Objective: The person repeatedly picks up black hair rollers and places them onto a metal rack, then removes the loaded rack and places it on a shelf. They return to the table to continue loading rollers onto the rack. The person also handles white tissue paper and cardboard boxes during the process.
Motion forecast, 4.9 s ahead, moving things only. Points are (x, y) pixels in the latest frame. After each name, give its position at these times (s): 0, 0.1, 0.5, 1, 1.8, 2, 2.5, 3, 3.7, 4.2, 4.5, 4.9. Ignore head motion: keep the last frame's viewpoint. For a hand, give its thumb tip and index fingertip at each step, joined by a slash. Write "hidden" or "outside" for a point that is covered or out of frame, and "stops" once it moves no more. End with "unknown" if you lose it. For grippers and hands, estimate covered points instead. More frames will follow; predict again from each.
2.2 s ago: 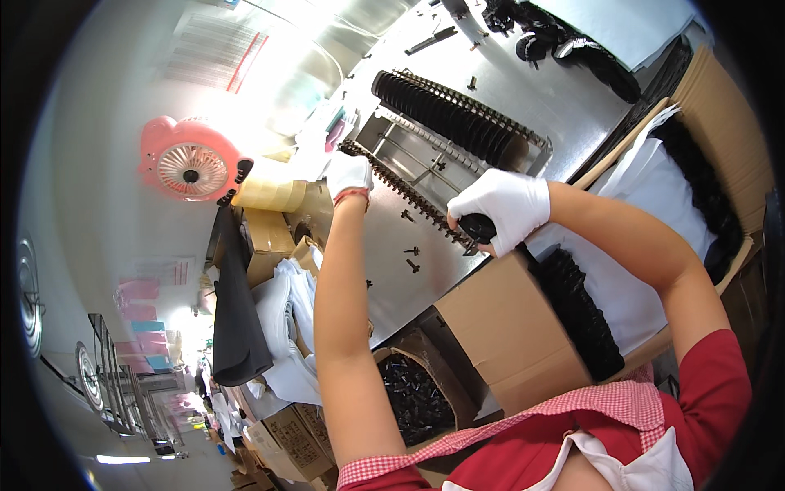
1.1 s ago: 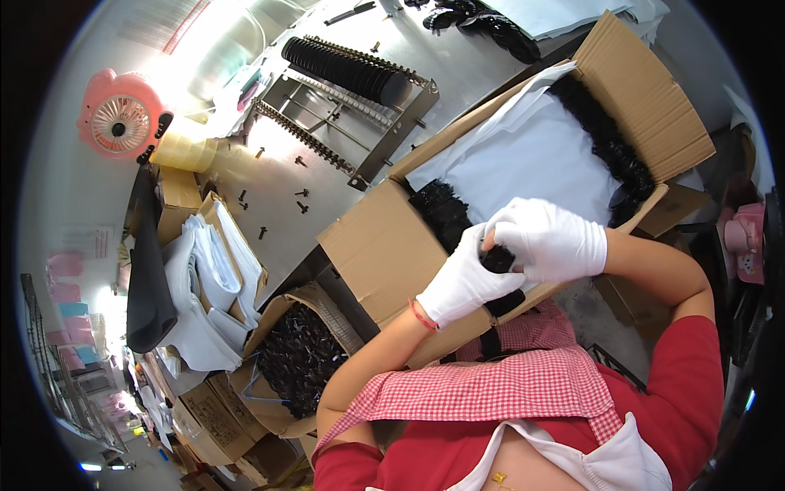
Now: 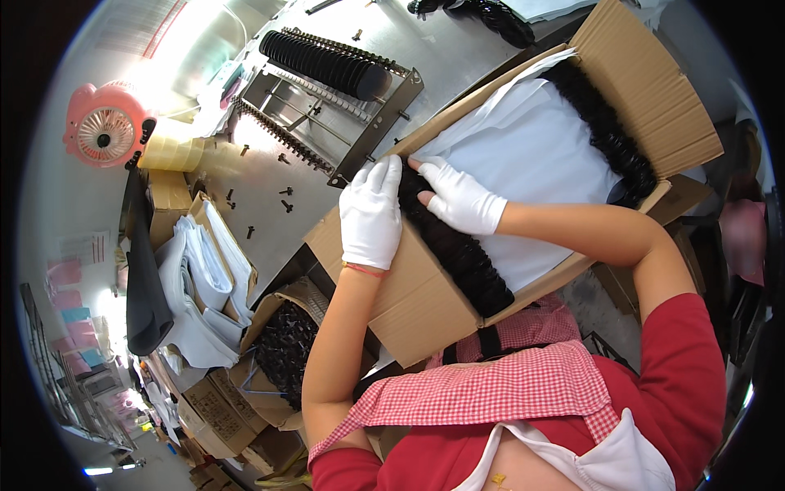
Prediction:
stack of dark lenses: hidden hidden hidden hidden (327, 135) (334, 131) (336, 134) (321, 113) (321, 118) (318, 130) (321, 149) (309, 103)
left hand: (393, 188)/(397, 157) (391, 193)/(398, 158) (369, 98)/(318, 80) (368, 103)/(320, 94) (329, 143)/(316, 143) (309, 92)/(274, 82) (310, 82)/(296, 80) (288, 102)/(290, 103) (277, 77)/(264, 74) (273, 66)/(251, 56) (284, 50)/(278, 44) (294, 91)/(294, 91)
right hand: (421, 193)/(414, 162) (426, 189)/(417, 163) (369, 160)/(352, 156) (320, 186)/(305, 185) (320, 160)/(303, 114) (341, 147)/(317, 123) (351, 149)/(314, 133) (316, 138)/(305, 105) (317, 139)/(308, 108) (318, 152)/(308, 123) (333, 165)/(313, 144) (307, 138)/(313, 85)

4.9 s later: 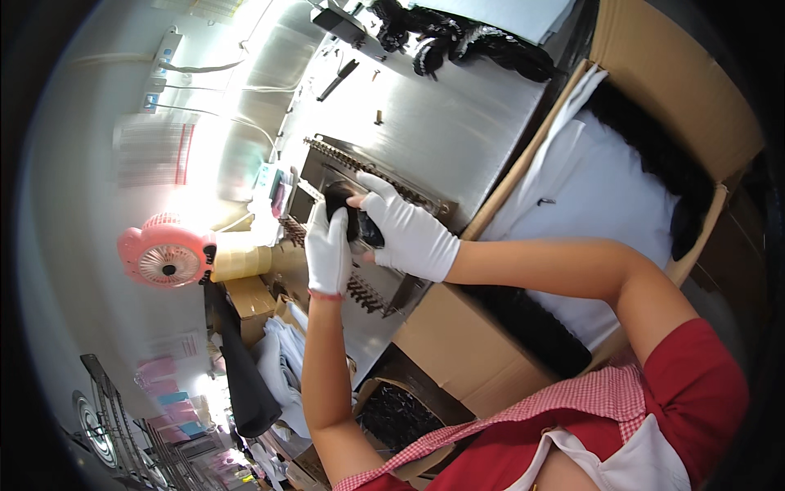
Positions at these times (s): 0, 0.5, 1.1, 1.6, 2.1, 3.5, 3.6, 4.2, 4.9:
metal lens rack: (365, 227) (365, 227) (365, 227) (355, 214) (335, 283) (346, 434) (356, 440) (393, 441) (434, 405)
stack of dark lenses: (358, 221) (519, 305) hidden hidden (600, 336) stops
thin metal wire rod: hidden hidden hidden hidden hidden (387, 392) (395, 390) (376, 273) outside
small black clip: (546, 201) (542, 223) hidden hidden hidden hidden hidden hidden hidden
left hand: (338, 209)/(339, 204) (539, 305)/(536, 282) (620, 320)/(607, 313) (619, 286)/(612, 275) (393, 340)/(313, 363) (357, 443)/(312, 445) (364, 450)/(322, 447) (400, 454)/(367, 438) (424, 437)/(378, 408)
right hand: (368, 256)/(355, 204) (549, 259)/(532, 224) (521, 275)/(507, 256) (417, 255)/(406, 236) (229, 291)/(284, 285) (306, 219)/(316, 226) (319, 204)/(325, 216) (355, 206)/(360, 214) unknown

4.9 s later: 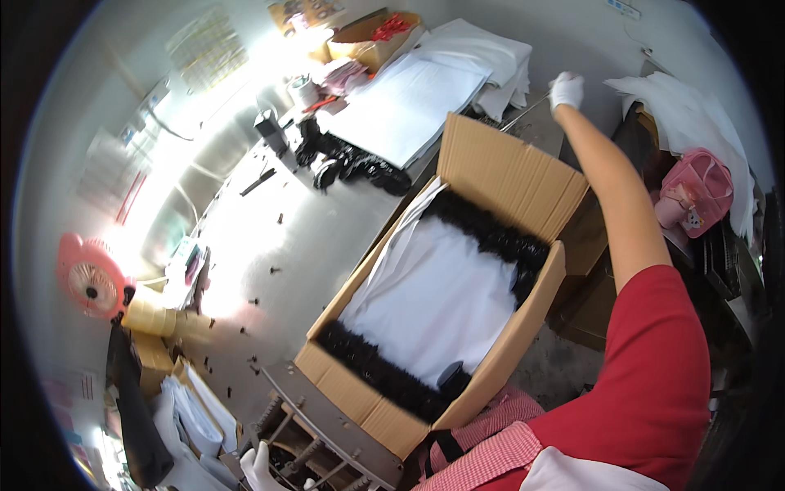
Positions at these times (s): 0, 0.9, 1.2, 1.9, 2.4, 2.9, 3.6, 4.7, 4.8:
metal lens rack: (313, 448) (564, 418) (564, 471) hidden hidden hidden hidden hidden hidden
metal lens rack: hidden hidden hidden outside outside (568, 476) (211, 288) (226, 302) (234, 311)
left hand: (309, 480)/(261, 441) (535, 448)/(591, 424) (505, 448)/(542, 440) (552, 447)/(575, 441) (530, 454)/(546, 441) (547, 434)/(568, 420) (92, 282)/(125, 277) (256, 364)/(268, 349) (258, 365)/(269, 355)
right hand: (562, 67)/(560, 74) (553, 439)/(570, 408) (560, 472)/(564, 472) outside outside outside/(582, 488) (256, 304)/(242, 213) (302, 366)/(287, 352) (315, 363)/(296, 352)

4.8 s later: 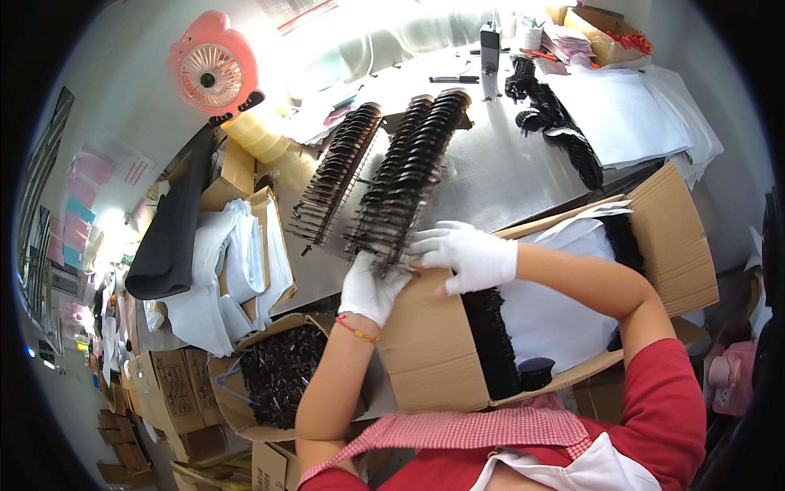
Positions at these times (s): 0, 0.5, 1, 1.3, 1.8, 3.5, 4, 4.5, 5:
metal lens rack: (380, 178) (356, 180) (355, 177) (371, 183) (352, 180) (355, 197) stops
stack of dark lenses: hidden hidden hidden hidden hidden (423, 162) (416, 164) (425, 203) (422, 250)
left hand: (366, 244)/(383, 241) (277, 267)/(272, 256) (462, 319)/(471, 303) (443, 242)/(435, 216) (410, 217)/(397, 208) (416, 260)/(415, 243) (418, 256)/(417, 241) (402, 234)/(405, 224) (426, 250)/(421, 239)
right hand: (439, 281)/(426, 258) (496, 170)/(486, 158) (441, 178)/(442, 161) (445, 211)/(447, 196) (437, 169)/(443, 129) (419, 182)/(421, 151) (419, 176)/(404, 149) (430, 212)/(408, 191) (402, 140)/(389, 119)

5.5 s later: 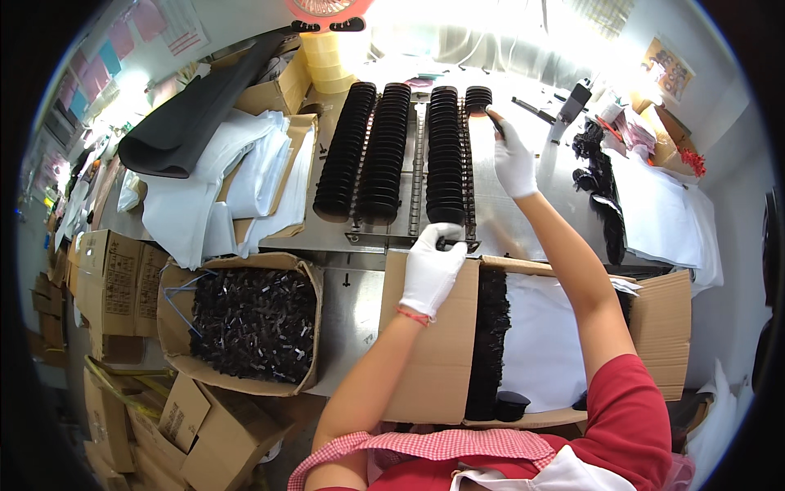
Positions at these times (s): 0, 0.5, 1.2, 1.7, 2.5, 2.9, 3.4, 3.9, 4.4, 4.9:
stack of dark lenses: (446, 243) (452, 245) (444, 243) (570, 314) (584, 384) (587, 386) (597, 386) hidden hidden hidden
left hand: (463, 238)/(459, 219) (464, 247)/(455, 238) (455, 247)/(458, 235) (567, 305)/(580, 296) (562, 397)/(577, 368) (566, 396)/(580, 371) (567, 391)/(581, 372) (551, 377)/(571, 359) (350, 235)/(324, 220) (374, 233)/(363, 219)
right hand: (493, 143)/(485, 113) (479, 110)/(493, 102) (492, 108)/(490, 88) (562, 327)/(570, 293) (586, 393)/(586, 374) (600, 392)/(603, 381) (602, 390)/(614, 371) (575, 387)/(579, 359) (489, 276)/(481, 240) (370, 210)/(381, 173)

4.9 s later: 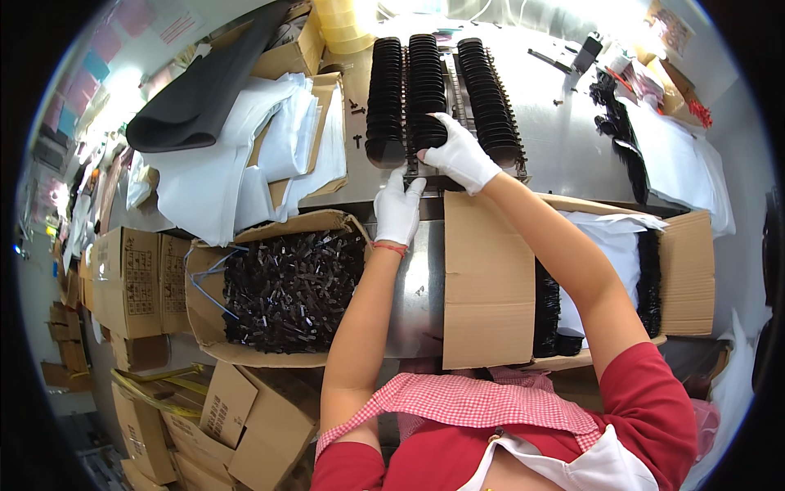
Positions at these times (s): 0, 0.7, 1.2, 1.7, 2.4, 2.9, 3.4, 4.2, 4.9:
stack of dark lenses: (429, 133) (418, 204) (432, 96) (441, 109) (425, 70) (456, 79) (555, 182) (568, 280) (567, 340)
left hand: (418, 181)/(403, 169) (409, 181)/(406, 166) (463, 188)/(465, 179) (446, 141)/(452, 135) (475, 184)/(477, 166) (459, 136)/(454, 129) (527, 165)/(519, 172) (602, 333)/(595, 344) (310, 339)/(298, 333)
right hand: (418, 156)/(422, 121) (433, 217)/(405, 188) (422, 116)/(417, 88) (445, 120)/(420, 99) (421, 87)/(413, 62) (460, 91)/(446, 73) (547, 191)/(538, 166) (629, 340)/(619, 305) (572, 332)/(569, 313)

